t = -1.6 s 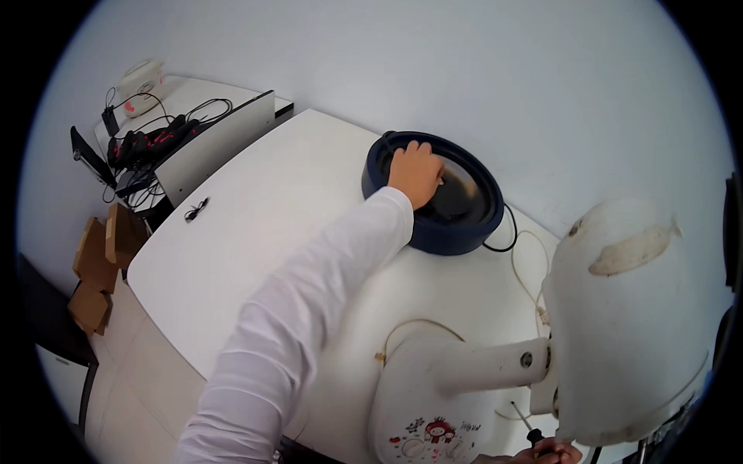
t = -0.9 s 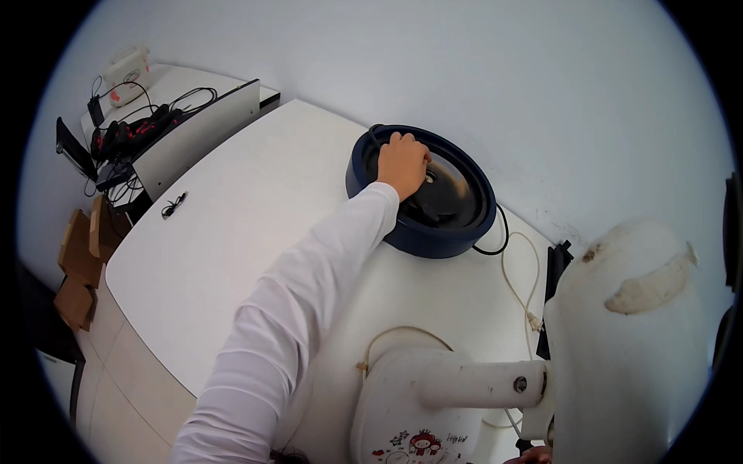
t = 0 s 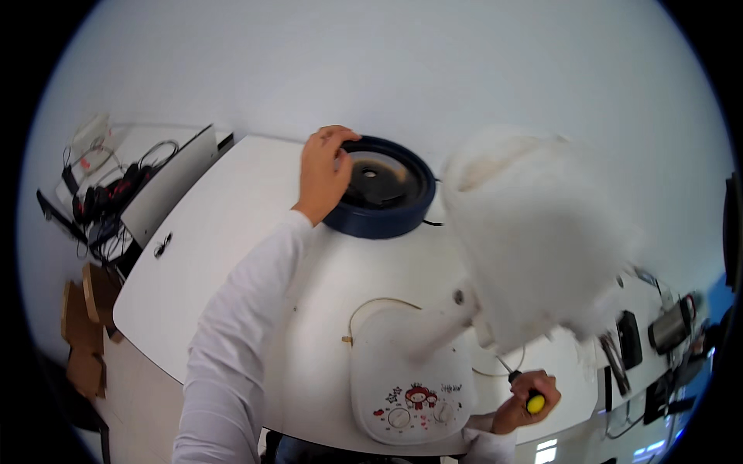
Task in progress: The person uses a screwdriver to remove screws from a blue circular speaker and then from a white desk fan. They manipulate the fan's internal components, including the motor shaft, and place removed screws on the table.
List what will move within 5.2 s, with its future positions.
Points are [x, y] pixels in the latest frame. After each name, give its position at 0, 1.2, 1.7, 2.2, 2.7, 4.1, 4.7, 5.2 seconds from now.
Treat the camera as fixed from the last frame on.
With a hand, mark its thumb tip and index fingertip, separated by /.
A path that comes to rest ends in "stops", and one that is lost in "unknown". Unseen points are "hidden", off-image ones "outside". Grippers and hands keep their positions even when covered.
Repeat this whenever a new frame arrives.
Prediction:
black and yellow screwdriver: [514, 376] hidden [659, 405] [662, 408] [659, 424] [643, 433] [655, 430] hidden
white desk fan: [470, 299] [467, 315] [472, 315] [473, 314] [475, 317] [473, 322] [480, 323] [475, 312]
left hand: [341, 153]/[356, 139] [619, 227]/[607, 214] [617, 232]/[610, 218] [616, 233]/[614, 225] [624, 243]/[618, 231] [614, 245]/[610, 232] [625, 247]/[619, 235] unknown

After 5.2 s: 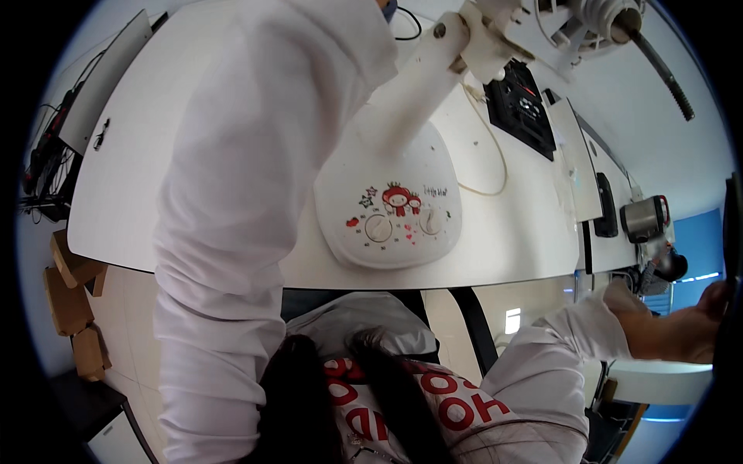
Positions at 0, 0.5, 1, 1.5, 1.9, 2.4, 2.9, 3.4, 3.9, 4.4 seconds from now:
black and yellow screwdriver: [721, 235] hidden [712, 241] [718, 243] [718, 238] [713, 231] [714, 230] [714, 240] [708, 238] [704, 220]
white desk fan: [470, 38] [453, 46] [475, 47] [477, 41] [491, 25] [510, 28] [512, 34] [489, 41] [490, 44] [522, 33]

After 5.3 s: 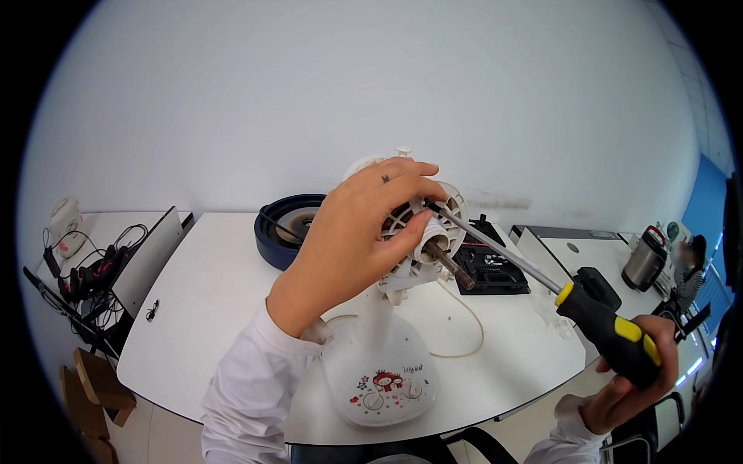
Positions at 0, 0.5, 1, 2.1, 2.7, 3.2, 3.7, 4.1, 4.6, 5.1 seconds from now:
black and yellow screwdriver: [565, 295] [564, 292] [569, 288] [569, 287] [579, 287] [565, 288] [570, 284] [568, 286] [568, 288] [584, 291]
small metal screw: [424, 202] [426, 201] [425, 203] [425, 204] [429, 202] [427, 203] [425, 200] [424, 202] [425, 202] [440, 199]
right hand: [615, 391]/[664, 332] [621, 361]/[634, 353] [622, 349]/[626, 350] [613, 346]/[622, 347] [621, 350]/[629, 347] [611, 341]/[619, 345] [613, 343]/[620, 345] [613, 340]/[619, 345] [619, 349]/[621, 347] [631, 355]/[636, 349]

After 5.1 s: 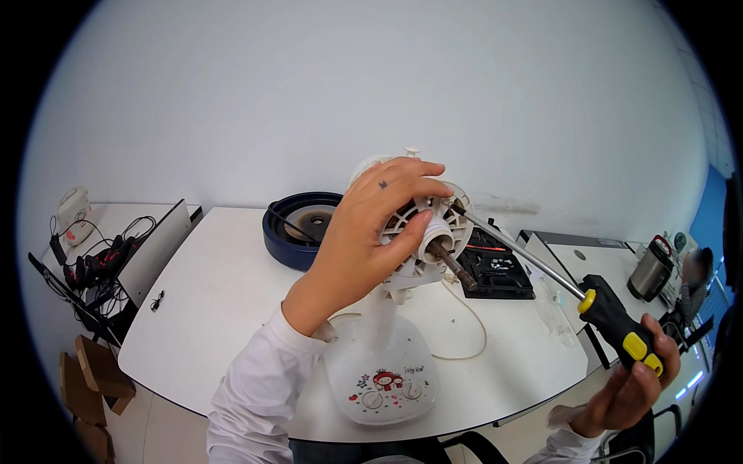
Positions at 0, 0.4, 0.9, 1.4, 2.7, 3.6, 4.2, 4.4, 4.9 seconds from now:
black and yellow screwdriver: [587, 300] [646, 313] [515, 335] [507, 335] [529, 328] [488, 386] [468, 390] [471, 391] [477, 394]
small metal screw: [447, 203] [545, 201] [466, 317] [460, 318] [451, 319] hidden hidden hidden hidden
left hand: [419, 218]/[444, 198] [386, 243]/[386, 185] [345, 363]/[366, 360] [431, 369]/[435, 364] [441, 317]/[455, 306] [443, 403]/[468, 351] [465, 390]/[496, 354] [468, 393]/[496, 354] [478, 395]/[502, 352]
right hand: [631, 367]/[635, 362] [650, 377]/[670, 363] [545, 352]/[545, 338] [534, 349]/[535, 337] [558, 344]/[561, 332] outside/[541, 450] outside outside outside

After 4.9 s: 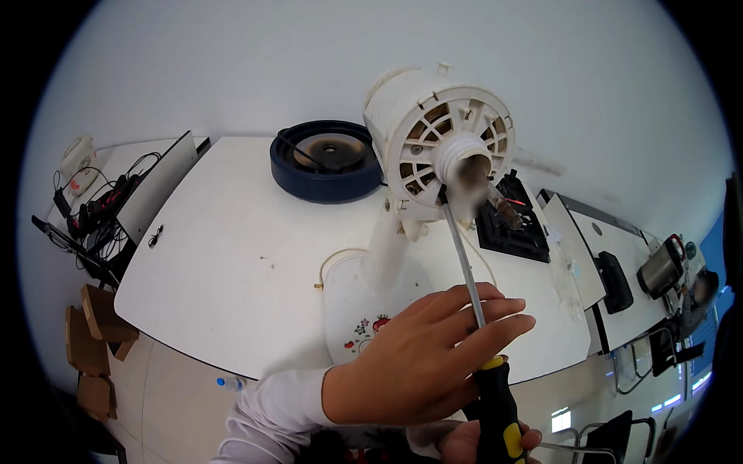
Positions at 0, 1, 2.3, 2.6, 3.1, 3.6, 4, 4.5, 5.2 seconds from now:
black and yellow screwdriver: [489, 362] [492, 360] [492, 359] [494, 360] [497, 361] [496, 360] [497, 361] [500, 360] [506, 363]
right hand: outside [461, 453]/outside [459, 447]/outside [468, 459]/outside outside outside outside [459, 463]/outside outside

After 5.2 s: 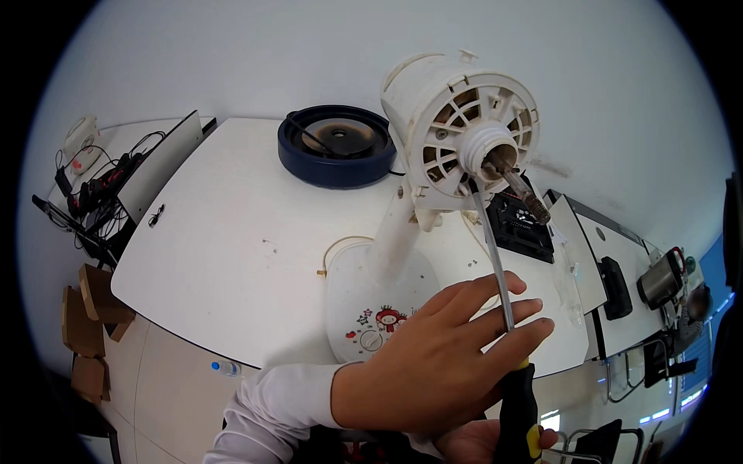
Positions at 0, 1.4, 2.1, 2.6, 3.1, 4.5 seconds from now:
black and yellow screwdriver: [515, 362] [510, 360] [514, 357] [533, 347] [556, 323] [571, 327]
left hand: [507, 371]/[546, 321] [500, 367]/[542, 318] [504, 365]/[543, 316] [466, 327]/[502, 251] [462, 65]/[486, 71] [459, 82]/[481, 75]
right hand: [463, 463]/outside [464, 457]/outside outside outside unknown

